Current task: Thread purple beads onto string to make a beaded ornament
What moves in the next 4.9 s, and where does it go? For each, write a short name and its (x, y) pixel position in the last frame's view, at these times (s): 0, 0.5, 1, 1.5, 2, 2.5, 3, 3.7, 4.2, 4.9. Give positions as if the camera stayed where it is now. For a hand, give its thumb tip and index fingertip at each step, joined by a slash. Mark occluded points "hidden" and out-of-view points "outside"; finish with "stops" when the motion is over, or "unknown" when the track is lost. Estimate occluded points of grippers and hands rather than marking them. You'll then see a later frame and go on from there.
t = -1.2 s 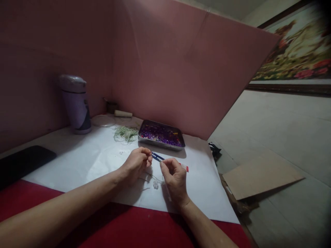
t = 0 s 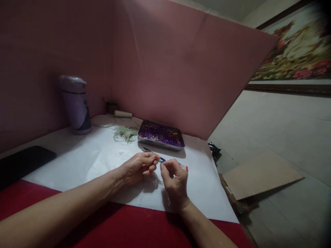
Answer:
small red bead: (157, 159) (157, 160) (158, 160) (157, 161) (157, 162) (157, 162) (157, 163) (157, 168) (157, 173) (164, 177)
right hand: (162, 166)/(162, 171) (161, 167)/(161, 172) (161, 167)/(161, 172) (160, 167)/(161, 173) (159, 167)/(159, 172) (159, 166)/(160, 171) (159, 166)/(159, 166) (162, 164)/(161, 161) (159, 162)/(159, 166) (171, 160)/(170, 162)

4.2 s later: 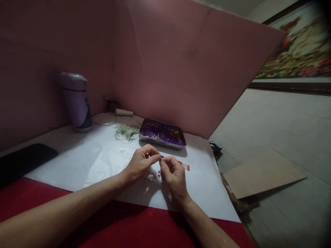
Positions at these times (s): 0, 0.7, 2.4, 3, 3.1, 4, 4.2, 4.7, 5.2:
thin pale green beading string: (155, 176) (160, 180) (163, 167) (160, 169) (160, 169) (164, 167) (168, 172) (161, 169) (160, 170)
small red bead: (159, 172) (166, 176) (169, 165) (164, 170) (164, 171) hidden hidden hidden (156, 169)
left hand: (161, 156)/(159, 159) (157, 157)/(158, 156) (152, 169)/(154, 171) (149, 163)/(153, 166) (150, 162)/(155, 164) (156, 164)/(158, 165) (160, 181)/(163, 181) (162, 161)/(162, 159) (163, 156)/(160, 160)
right hand: (161, 161)/(160, 164) (173, 159)/(171, 161) (203, 148)/(205, 152) (193, 148)/(193, 150) (192, 148)/(191, 150) (189, 148)/(188, 151) (179, 151)/(179, 155) (167, 162)/(165, 163) (163, 163)/(163, 164)

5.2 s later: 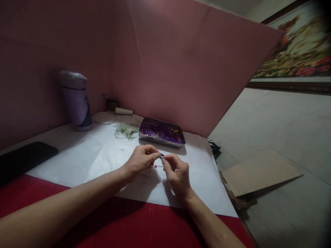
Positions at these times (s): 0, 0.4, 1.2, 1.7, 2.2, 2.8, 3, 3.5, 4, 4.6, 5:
left hand: (163, 153)/(160, 157) (156, 152)/(162, 149) (158, 154)/(159, 149) (157, 153)/(159, 150) (160, 154)/(158, 154) (158, 152)/(158, 150) (159, 153)/(158, 150) (160, 155)/(159, 152) stops
right hand: (163, 160)/(162, 161) (168, 158)/(168, 161) (165, 162)/(165, 166) (165, 162)/(165, 166) stops

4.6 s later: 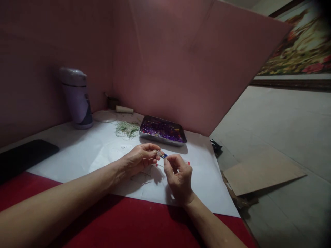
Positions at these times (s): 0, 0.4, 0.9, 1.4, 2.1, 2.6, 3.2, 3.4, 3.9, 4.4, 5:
thin pale green beading string: (160, 165) (160, 165) (159, 166) (159, 165) (158, 165) (157, 165) (153, 167) (153, 166) (152, 170) (168, 159) (170, 167)
clear flower-shaped bead: (159, 153) (159, 153) (159, 154) (161, 156) (164, 155) (164, 157) (164, 157) (163, 157) hidden hidden (156, 164)
left hand: (160, 155)/(159, 150) (160, 154)/(159, 150) (161, 154)/(160, 151) (163, 155)/(161, 152) (161, 152)/(161, 152) (164, 156)/(162, 155) (160, 148)/(156, 153) (160, 148)/(156, 152) (159, 148)/(157, 153) (164, 160)/(168, 166) (161, 155)/(164, 160)
right hand: (165, 162)/(165, 165) (165, 163)/(165, 167) (165, 162)/(164, 166) (164, 161)/(164, 163) (163, 160)/(164, 155) (162, 159)/(162, 156) (162, 160)/(161, 156) (162, 160)/(161, 156) (159, 156)/(158, 159) (184, 144)/(182, 147) (190, 144)/(190, 146)

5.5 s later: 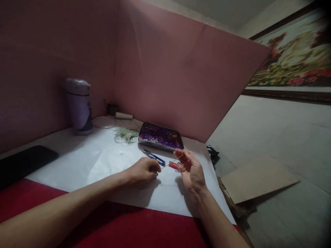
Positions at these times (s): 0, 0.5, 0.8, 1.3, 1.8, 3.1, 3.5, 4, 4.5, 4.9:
thin pale green beading string: (167, 167) (158, 178) (158, 177) (157, 178) (157, 178) (148, 180) (148, 180) (148, 182) (149, 183) (146, 182)
left hand: (157, 174)/(161, 174) (163, 160)/(163, 157) (161, 159)/(158, 162) (156, 153)/(154, 160) (155, 149)/(155, 150) (161, 142)/(160, 140) (164, 135)/(164, 134) (158, 154)/(157, 151) (156, 160)/(157, 156) (154, 133)/(155, 133)
right hand: (185, 151)/(185, 152) (163, 161)/(165, 167) (159, 164)/(161, 168) (163, 162)/(164, 166) (164, 162)/(165, 166) (165, 161)/(165, 165) (167, 159)/(168, 163) (166, 163)/(165, 167) (163, 166)/(163, 170) (162, 166)/(162, 170)

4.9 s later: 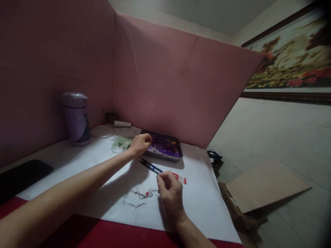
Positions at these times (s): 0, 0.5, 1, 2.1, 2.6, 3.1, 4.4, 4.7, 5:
left hand: (151, 142)/(153, 142) (148, 143)/(148, 144) (148, 141)/(149, 141) (153, 174)/(153, 173) (154, 175)/(154, 173) (153, 175)/(154, 173) (154, 181)/(154, 174) (154, 180)/(154, 174) (154, 171)/(154, 175)

